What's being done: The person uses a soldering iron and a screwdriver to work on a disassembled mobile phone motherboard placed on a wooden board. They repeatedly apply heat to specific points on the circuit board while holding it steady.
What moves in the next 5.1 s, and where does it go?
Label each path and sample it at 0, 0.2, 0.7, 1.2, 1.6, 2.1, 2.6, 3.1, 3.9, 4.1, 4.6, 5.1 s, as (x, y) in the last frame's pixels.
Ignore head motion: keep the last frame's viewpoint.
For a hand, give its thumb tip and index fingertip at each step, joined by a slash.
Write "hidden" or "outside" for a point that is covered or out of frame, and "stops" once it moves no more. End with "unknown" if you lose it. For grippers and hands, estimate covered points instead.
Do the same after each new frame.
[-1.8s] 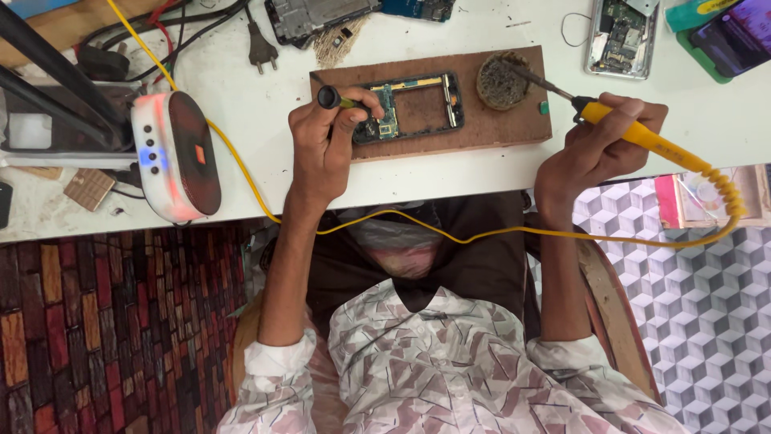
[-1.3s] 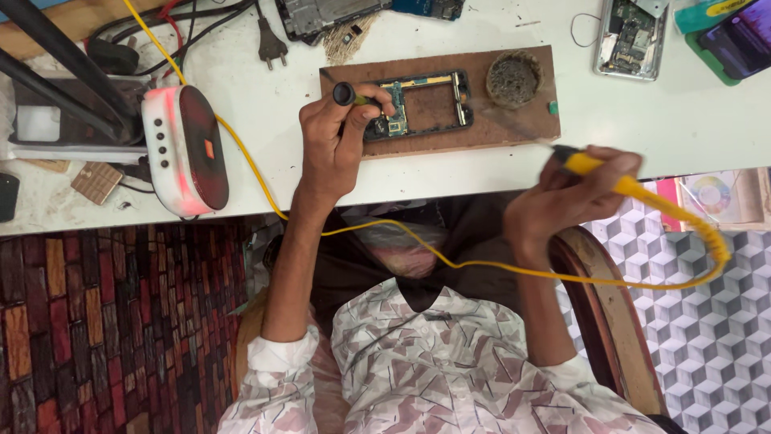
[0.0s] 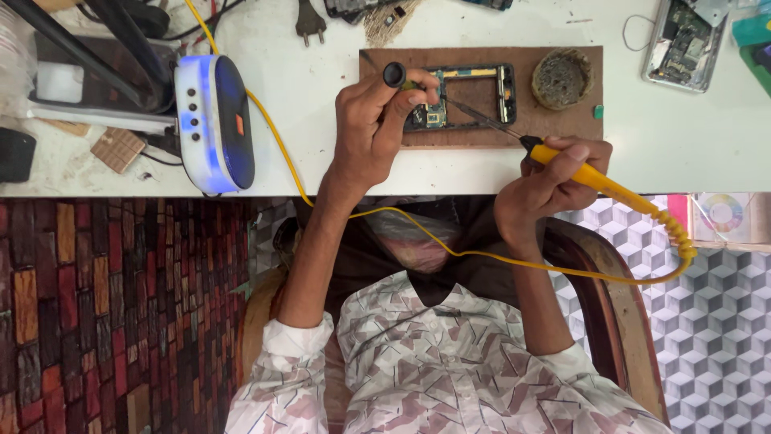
yellow soldering iron: (578, 171) (574, 171) (573, 167) (575, 129) (570, 75) (556, 55) (553, 35) (562, 30) (568, 56) (663, 99) (734, 145) (712, 147)
green and black screwdriver: (407, 83) (410, 82) (410, 79) (406, 81) (414, 83) (419, 87) (420, 89) (411, 70) (411, 78) (408, 73) (405, 68) (398, 67)
left hand: (424, 91)/(434, 82) (426, 86)/(437, 77) (426, 84)/(437, 76) (424, 84)/(435, 76) (429, 91)/(440, 71) (432, 94)/(441, 76) (439, 98)/(436, 46) (436, 87)/(416, 25) (430, 87)/(406, 33) (430, 88)/(405, 35) (424, 79)/(398, 27) (417, 85)/(392, 34)
right hand: (583, 147)/(559, 148) (577, 146)/(558, 148) (577, 142)/(556, 144) (558, 97)/(542, 118) (548, 37)/(531, 94) (513, 43)/(517, 60) (509, 19)/(507, 49) (525, 18)/(519, 49) (547, 35)/(532, 73) (678, 61)/(640, 87) (768, 133)/(707, 136) (742, 119)/(690, 128)

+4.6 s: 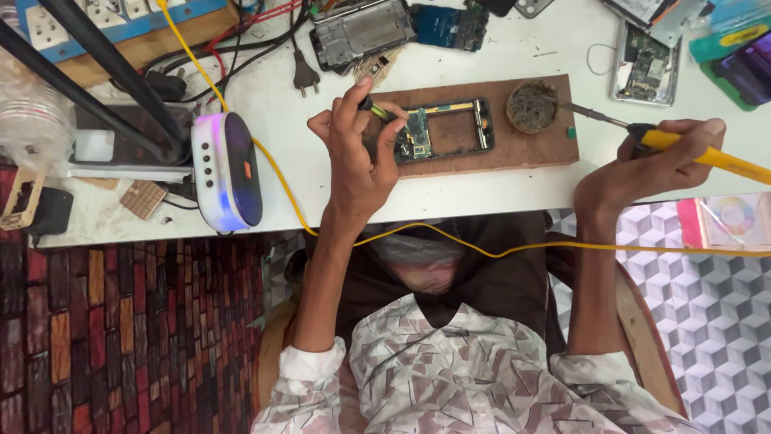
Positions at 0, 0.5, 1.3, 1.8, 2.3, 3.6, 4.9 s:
yellow soldering iron: (689, 149) (665, 154) (677, 147) (655, 158) (626, 181) (559, 180) (492, 79)
right hand: (714, 137)/(666, 143) (684, 127)/(644, 139) (705, 122)/(657, 133) (670, 127)/(632, 142) (615, 177)/(612, 155) (554, 158)/(536, 167) (450, 80)/(460, 97)

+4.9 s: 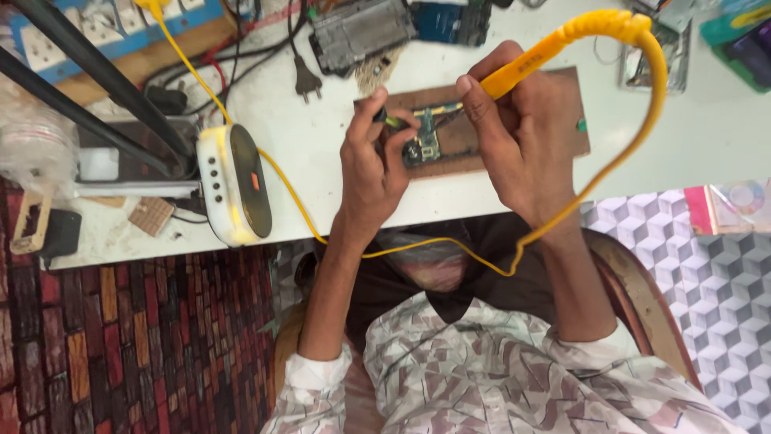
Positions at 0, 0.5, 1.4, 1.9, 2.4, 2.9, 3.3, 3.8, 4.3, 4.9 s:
yellow soldering iron: (508, 76) (516, 70) (581, 164) (578, 173) (578, 173) (580, 166) (577, 166) (565, 152) (563, 130) (554, 121)
right hand: (464, 78)/(474, 95) (471, 75)/(482, 93) (573, 146)/(554, 149) (577, 152)/(556, 155) (582, 157)/(560, 159) (580, 147)/(556, 152) (573, 144)/(550, 153) (532, 132)/(525, 141) (534, 115)/(525, 127) (519, 108)/(518, 122)

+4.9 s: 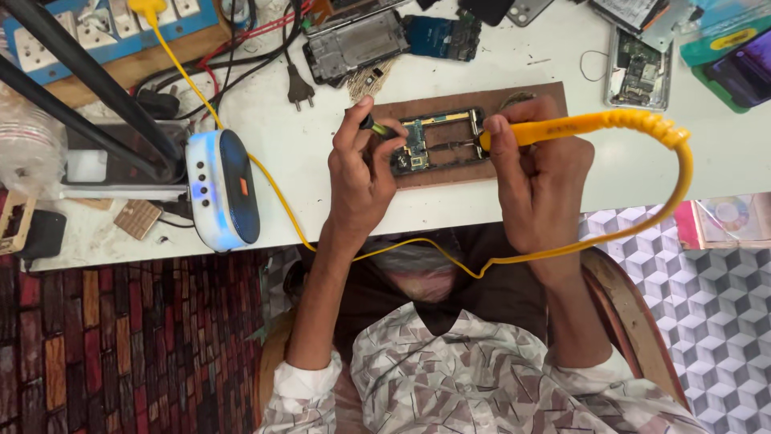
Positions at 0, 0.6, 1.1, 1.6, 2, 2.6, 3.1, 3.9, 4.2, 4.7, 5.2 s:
yellow soldering iron: (530, 133) (523, 153) (692, 190) (655, 176) (635, 172) (669, 200) (591, 192) (551, 187) (544, 188) (530, 197) (480, 113)
green and black screwdriver: (379, 129) (376, 129) (375, 123) (372, 126) (371, 129) (366, 127) (380, 132) (364, 123) (365, 122) (366, 125) (366, 118)
left hand: (389, 136)/(366, 99) (389, 135)/(364, 99) (387, 130)/(362, 92) (384, 132)/(357, 97) (385, 133)/(358, 98) (383, 131)/(351, 103) (388, 130)/(358, 109) (382, 130)/(347, 91) (380, 130)/(349, 100) (384, 129)/(348, 97) (382, 128)/(348, 89)
right hand: (496, 120)/(496, 133) (485, 148)/(484, 148) (712, 182)/(651, 170) (670, 168)/(631, 159) (637, 158)/(610, 152) (695, 202)/(641, 181) (619, 191)/(573, 183) (574, 174)/(534, 179) (561, 173)/(524, 180) (532, 168)/(503, 179) (431, 113)/(444, 121)

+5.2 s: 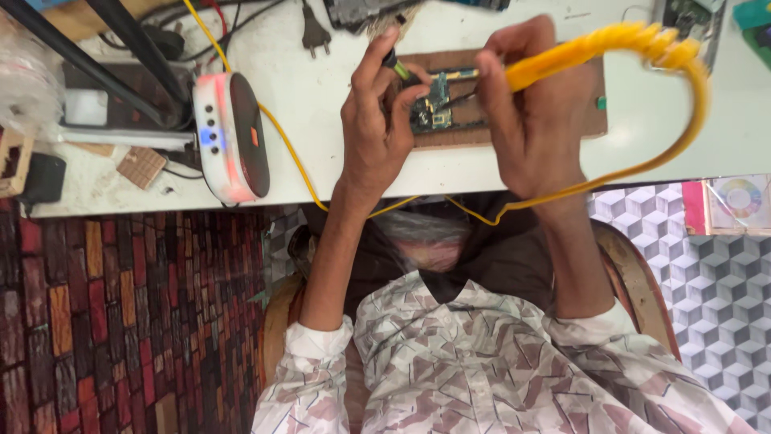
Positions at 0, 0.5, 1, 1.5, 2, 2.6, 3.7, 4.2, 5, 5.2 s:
yellow soldering iron: (540, 66) (523, 134) (508, 124) (524, 114) (555, 127) (672, 199) (704, 129) (732, 152) (590, 148) (589, 148)
left hand: (415, 83)/(387, 32) (412, 87)/(393, 36) (416, 85)/(392, 33) (411, 84)/(394, 35) (410, 81)/(391, 33) (420, 86)/(405, 40) (404, 81)/(389, 41) (414, 81)/(401, 44) stops
right hand: (485, 62)/(494, 74) (487, 126)/(494, 117) (468, 117)/(477, 110) (480, 102)/(485, 102) (514, 107)/(507, 112) (678, 172)/(660, 165) (716, 109)/(676, 120) (753, 134)/(704, 131) (596, 130)/(568, 134) (595, 128)/(566, 133)

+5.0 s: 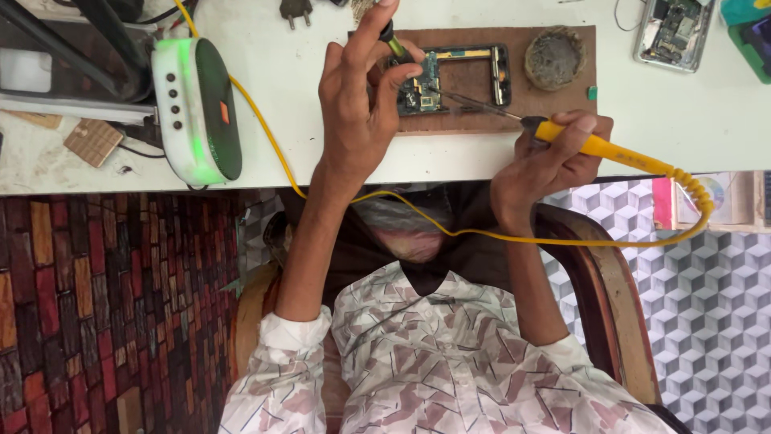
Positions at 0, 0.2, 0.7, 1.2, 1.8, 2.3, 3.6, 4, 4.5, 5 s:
green and black screwdriver: (396, 47) (397, 47) (404, 30) (403, 38) (393, 41) (391, 41) (400, 44) (398, 47) (397, 50) (340, 61)
left hand: (409, 59)/(391, 12) (408, 60)/(391, 14) (409, 47)/outside (408, 48)/outside (399, 53)/outside (400, 55)/outside (407, 61)/(394, 7) (406, 61)/(393, 3) (404, 58)/(387, 0) (346, 52)/(332, 11)
right hand: (591, 124)/(562, 126) (590, 122)/(559, 125) (584, 112)/(550, 130) (574, 111)/(553, 114) (581, 117)/(558, 124) (573, 103)/(549, 114) (591, 106)/(565, 116) (588, 107)/(565, 115) (589, 109)/(561, 119) (586, 114)/(558, 121)

